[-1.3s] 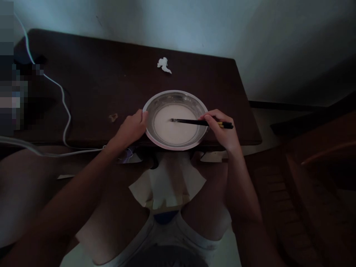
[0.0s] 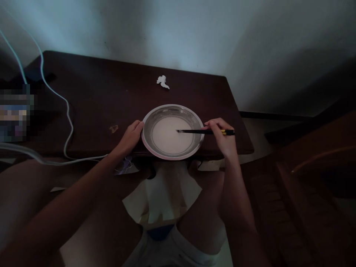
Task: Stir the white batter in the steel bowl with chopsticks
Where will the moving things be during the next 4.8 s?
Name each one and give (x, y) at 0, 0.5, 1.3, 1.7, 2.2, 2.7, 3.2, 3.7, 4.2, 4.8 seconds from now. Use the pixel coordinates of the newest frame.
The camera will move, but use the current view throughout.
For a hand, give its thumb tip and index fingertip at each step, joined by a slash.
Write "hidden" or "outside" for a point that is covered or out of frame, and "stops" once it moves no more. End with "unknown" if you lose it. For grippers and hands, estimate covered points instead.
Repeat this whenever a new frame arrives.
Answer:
black chopsticks with gold bands: (206, 132) (209, 136) (205, 138) (201, 139) (199, 133) (211, 135) (207, 140) (196, 138) (203, 132) (205, 139)
right hand: (209, 121)/(205, 127) (212, 122)/(208, 129) (208, 126)/(204, 132) (204, 128)/(200, 133) (202, 128)/(198, 134) (214, 122)/(209, 130) (213, 124)/(208, 132) (202, 130)/(198, 136) (206, 126)/(202, 133) (211, 124)/(206, 132)

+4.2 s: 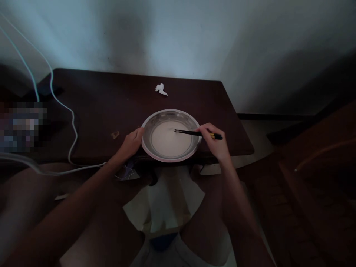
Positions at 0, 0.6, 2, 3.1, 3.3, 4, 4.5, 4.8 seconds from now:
black chopsticks with gold bands: (199, 133) (201, 140) (204, 139) (201, 139) (196, 134) (192, 138) (200, 135) (195, 135)
right hand: (200, 127)/(198, 134) (205, 125)/(202, 133) (207, 125)/(203, 133) (203, 127)/(199, 135) (197, 131)/(194, 136) (195, 132)/(192, 137) (201, 128)/(198, 135) (196, 131)/(194, 136)

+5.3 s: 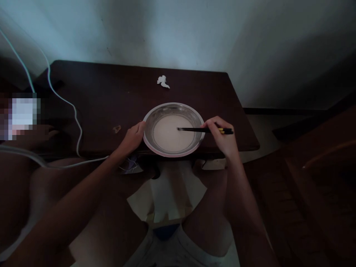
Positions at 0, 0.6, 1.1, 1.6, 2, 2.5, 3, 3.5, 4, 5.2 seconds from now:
black chopsticks with gold bands: (205, 130) (195, 133) (200, 128) (211, 132) (211, 132) (202, 135) (196, 131) (207, 128) (211, 129) (206, 131)
right hand: (206, 121)/(202, 129) (199, 125)/(196, 132) (201, 124)/(197, 130) (212, 117)/(208, 127) (213, 117)/(209, 127) (204, 122)/(201, 131) (200, 125)/(196, 133) (208, 119)/(204, 127) (214, 112)/(210, 121) (210, 117)/(207, 126)

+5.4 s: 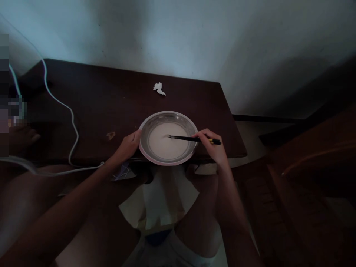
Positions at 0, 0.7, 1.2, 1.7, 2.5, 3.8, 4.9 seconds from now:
black chopsticks with gold bands: (195, 139) (191, 140) (200, 138) (203, 143) (202, 143) (203, 145) (190, 102)
steel bowl of white batter: (169, 139) (168, 138) (169, 139) (169, 139) (169, 139) (169, 139) (172, 123)
left hand: (141, 131)/(145, 138) (142, 130)/(146, 138) (142, 130)/(145, 138) (142, 130)/(146, 137) (142, 130)/(146, 138) (140, 129)/(141, 137) (159, 102)/(152, 106)
right hand: (199, 134)/(196, 140) (196, 135)/(194, 140) (203, 130)/(200, 136) (207, 129)/(204, 136) (206, 130)/(202, 137) (205, 134)/(201, 140) (194, 87)/(195, 97)

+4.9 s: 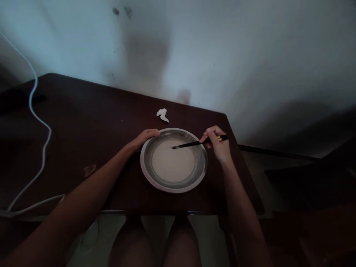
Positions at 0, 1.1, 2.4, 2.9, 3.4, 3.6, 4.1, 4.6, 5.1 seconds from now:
black chopsticks with gold bands: (201, 142) (205, 149) (210, 145) (209, 150) (198, 151) (211, 146) (200, 151) (203, 145) (212, 145)
right hand: (209, 127)/(208, 136) (222, 138)/(213, 146) (215, 133)/(208, 144) (215, 134)/(209, 146) (207, 139)/(202, 147) (216, 132)/(211, 143) (208, 139)/(204, 147) (211, 135)/(208, 144) (215, 133)/(212, 144)

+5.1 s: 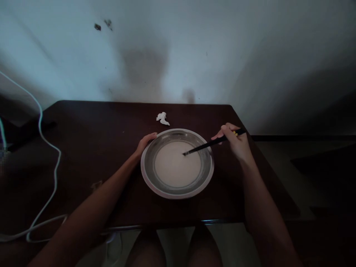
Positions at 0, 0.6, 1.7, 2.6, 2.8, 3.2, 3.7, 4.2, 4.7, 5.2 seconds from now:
black chopsticks with gold bands: (215, 142) (199, 147) (201, 146) (213, 146) (203, 146) (207, 144) (213, 149) (205, 146) (215, 147) (205, 147)
right hand: (215, 127)/(215, 140) (208, 136)/(207, 145) (210, 135)/(207, 145) (215, 130)/(211, 144) (209, 136)/(207, 145) (212, 132)/(210, 143) (216, 131)/(213, 146) (210, 135)/(208, 145) (216, 129)/(213, 144) (211, 134)/(209, 145)

